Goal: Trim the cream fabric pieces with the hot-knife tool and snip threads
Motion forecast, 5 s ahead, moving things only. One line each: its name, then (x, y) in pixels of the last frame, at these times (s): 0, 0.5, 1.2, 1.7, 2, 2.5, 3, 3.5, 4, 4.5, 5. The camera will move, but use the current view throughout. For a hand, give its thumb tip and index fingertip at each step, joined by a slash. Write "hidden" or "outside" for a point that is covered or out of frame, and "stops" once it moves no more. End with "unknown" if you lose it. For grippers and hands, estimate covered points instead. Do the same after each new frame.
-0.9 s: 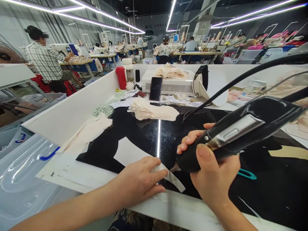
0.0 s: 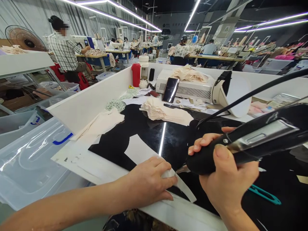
black hot-knife tool: (250, 141) (250, 138) (255, 146) (269, 153) (265, 153) (263, 152) (262, 153) (258, 144) (249, 140) (240, 134) (250, 151)
cream fabric piece: (153, 158) (154, 159) (154, 158) (154, 157) (152, 157) (149, 158) (150, 156) (152, 158) (152, 158) (152, 157) (155, 171)
left hand: (174, 204)/(175, 180) (177, 210)/(179, 185) (155, 162)/(163, 165) (158, 161)/(162, 160) (158, 163)/(157, 163) (169, 181)/(170, 183) (168, 176)/(170, 177) (168, 178)/(172, 177) (170, 179)/(174, 178) (169, 178)/(173, 177) (178, 200)/(177, 186)
right hand: (206, 140)/(224, 131) (210, 137)/(224, 130) (217, 140)/(232, 131) (223, 152)/(228, 140) (219, 154)/(226, 141) (219, 153)/(225, 140) (219, 155)/(225, 142) (221, 142)/(231, 133) (211, 139)/(225, 131) (205, 133)/(221, 126) (215, 148)/(227, 137)

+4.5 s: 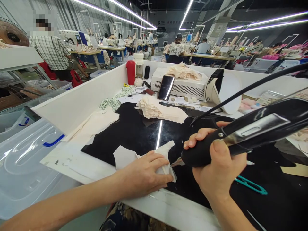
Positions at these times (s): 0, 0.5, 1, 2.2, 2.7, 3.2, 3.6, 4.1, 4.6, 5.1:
black hot-knife tool: (243, 133) (257, 153) (263, 154) (242, 137) (257, 150) (261, 152) (253, 150) (244, 142) (238, 135) (268, 127)
cream fabric piece: (149, 158) (152, 173) (162, 174) (167, 174) (167, 193) (162, 189) (163, 191) (164, 192) (164, 191) (155, 184)
left hand: (167, 180)/(171, 179) (176, 204)/(175, 189) (169, 187)/(170, 180) (169, 188)/(172, 180) (175, 190)/(173, 179) (166, 175)/(168, 172) (164, 183)/(168, 178) (166, 186)/(171, 178) (167, 186)/(171, 177) (157, 171)/(161, 167)
right hand: (205, 134)/(221, 126) (219, 151)/(228, 138) (223, 154)/(228, 140) (206, 136)/(220, 128) (220, 151)/(227, 137) (223, 154)/(226, 139) (223, 150)/(231, 136) (209, 138)/(225, 130) (203, 132)/(223, 126) (214, 130)/(227, 124)

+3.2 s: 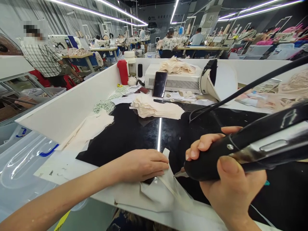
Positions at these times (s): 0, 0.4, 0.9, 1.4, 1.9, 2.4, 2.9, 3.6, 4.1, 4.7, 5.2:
black hot-knife tool: (255, 147) (247, 145) (237, 137) (231, 130) (261, 119) (249, 108) (270, 116) stops
cream fabric piece: (164, 189) (165, 191) (165, 191) (165, 190) (156, 184) (144, 180) (145, 174) (147, 184) (157, 186) (153, 186) (154, 190)
teal thread snips: (267, 184) (267, 184) (267, 184) (267, 184) (267, 184) (267, 184) (267, 184) (256, 201) (256, 222) outside outside
left hand: (166, 174)/(169, 171) (165, 183)/(169, 176) (167, 185)/(172, 176) (168, 185)/(172, 176) (157, 170)/(161, 166) (160, 162)/(160, 162) (154, 158)/(153, 161) (180, 180)/(167, 174) (182, 192)/(168, 180) (181, 192)/(167, 178) (179, 198)/(170, 186)
right hand: (218, 151)/(221, 134) (216, 147)/(225, 130) (202, 135)/(220, 124) (197, 128)/(217, 120) (208, 126)/(221, 117) (195, 135)/(202, 129) (217, 157)/(209, 149) (208, 174)/(205, 172) (177, 177)/(181, 182) (199, 184)/(174, 181) (194, 201)/(166, 198)

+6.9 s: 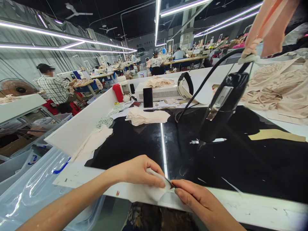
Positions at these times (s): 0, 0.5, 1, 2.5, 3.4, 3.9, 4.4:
cream fabric piece: (154, 190) (155, 191) (155, 192) (155, 195) (152, 187) (148, 176) (135, 151)
teal thread snips: (173, 186) (173, 186) (172, 186) (170, 186) (196, 165) (212, 151) (212, 151)
left hand: (165, 190)/(164, 187) (166, 190)/(163, 189) (165, 191)/(163, 189) (167, 193)/(166, 192) (165, 181)/(162, 179) (173, 177)/(164, 166) (147, 141)/(144, 141)

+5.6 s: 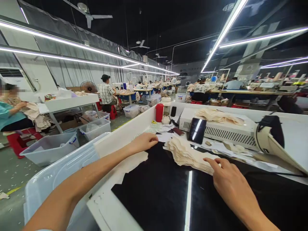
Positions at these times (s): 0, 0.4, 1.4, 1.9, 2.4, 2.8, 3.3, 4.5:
cream fabric piece: (193, 156) (203, 160) stops
cream fabric piece: (132, 164) (134, 159) (149, 174) (164, 216) (166, 216) (172, 224) (184, 209) outside
left hand: (157, 144)/(158, 144) (139, 153)/(137, 148) (153, 156)/(156, 154) (186, 201)/(177, 191) (184, 194)/(176, 188) (188, 198)/(185, 190) (175, 197)/(177, 196) outside
right hand: (218, 171)/(204, 160) (195, 186)/(187, 181) (171, 196)/(169, 184) (180, 191)/(176, 193) (179, 217)/(176, 195) outside/(179, 202) (207, 199)/(206, 182) outside

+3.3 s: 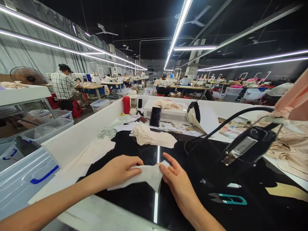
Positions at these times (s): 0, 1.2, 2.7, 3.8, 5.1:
black hot-knife tool: (245, 151) (234, 155) (183, 140) (181, 140) (175, 140)
cream fabric piece: (144, 176) (151, 212) (145, 215) stops
left hand: (140, 171)/(142, 170) (174, 227)/(172, 219) (179, 227)/(176, 216) (178, 223)/(175, 213) (179, 223)/(175, 212)
right hand: (158, 162)/(161, 154) (229, 175)/(237, 154) (194, 156)/(199, 145) (195, 156)/(200, 144) (191, 157)/(196, 146)

